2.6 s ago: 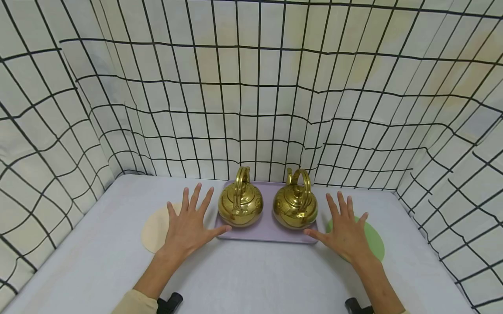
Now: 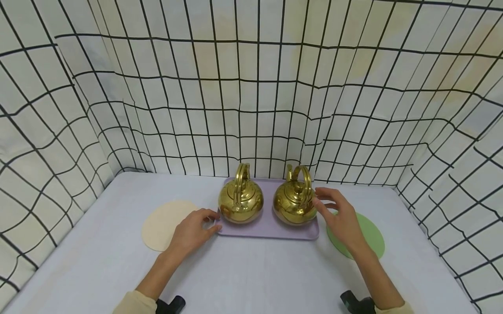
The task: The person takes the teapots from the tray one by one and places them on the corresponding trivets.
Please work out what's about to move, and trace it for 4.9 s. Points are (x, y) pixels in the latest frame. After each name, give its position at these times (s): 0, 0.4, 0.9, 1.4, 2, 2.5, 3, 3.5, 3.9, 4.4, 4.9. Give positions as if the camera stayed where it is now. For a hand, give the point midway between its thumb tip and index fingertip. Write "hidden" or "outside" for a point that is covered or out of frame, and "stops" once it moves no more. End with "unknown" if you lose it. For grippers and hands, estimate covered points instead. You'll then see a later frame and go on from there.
brass teapot: (295, 201) (295, 201) (295, 201) (295, 200) (295, 200) (296, 200) (304, 198) (310, 199) (316, 198) (323, 201) (330, 201)
right hand: (305, 194) (303, 192) (299, 191) (296, 190) (294, 191) (297, 190) (306, 187) (313, 187) (320, 188) (326, 189) (334, 190)

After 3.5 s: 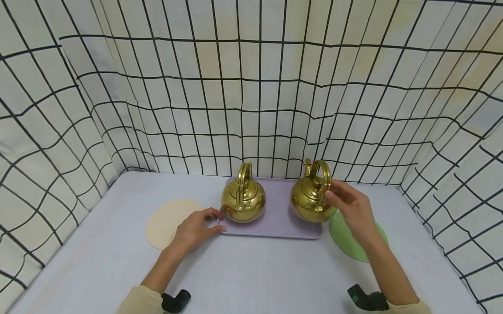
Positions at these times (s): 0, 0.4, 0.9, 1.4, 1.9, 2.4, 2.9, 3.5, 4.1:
brass teapot: (313, 198) (319, 198) (326, 200) (333, 201) (343, 202) (351, 207) (359, 213) (362, 219) (364, 222)
right hand: (315, 187) (322, 187) (329, 189) (337, 190) (347, 192) (355, 197) (363, 201) (367, 206) (368, 209)

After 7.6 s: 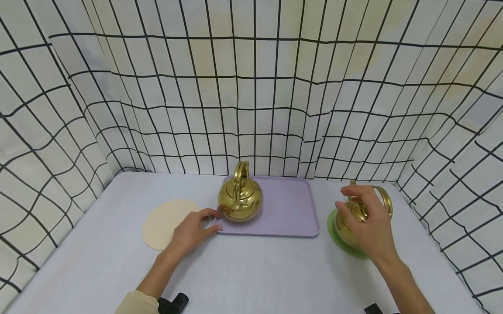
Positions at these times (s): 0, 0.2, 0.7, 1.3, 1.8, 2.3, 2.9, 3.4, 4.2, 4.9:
right hand: (329, 199) (319, 200) (304, 204) (291, 212) (284, 221) (282, 224) stops

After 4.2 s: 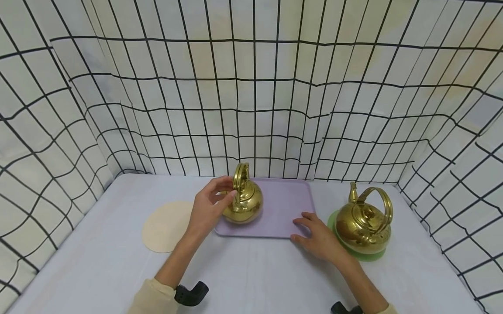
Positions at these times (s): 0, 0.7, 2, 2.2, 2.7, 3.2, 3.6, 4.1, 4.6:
brass teapot: (241, 199) (241, 200) (231, 198) (227, 197) (218, 197) (208, 198) (200, 202) (191, 203) (182, 207)
left hand: (227, 186) (229, 183) (215, 179) (210, 179) (198, 181) (186, 183) (178, 185) (167, 186) (157, 190)

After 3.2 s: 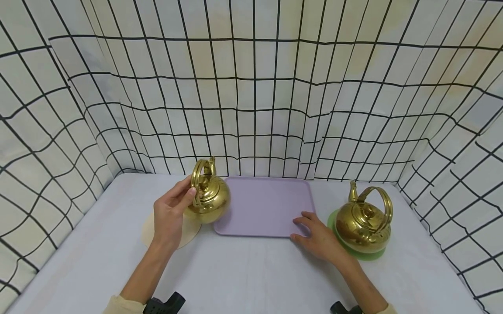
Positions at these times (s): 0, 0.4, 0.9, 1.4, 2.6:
brass teapot: (208, 197) (200, 202) (191, 202) (182, 207) hidden
left hand: (185, 182) (178, 185) (167, 186) (156, 190) unknown

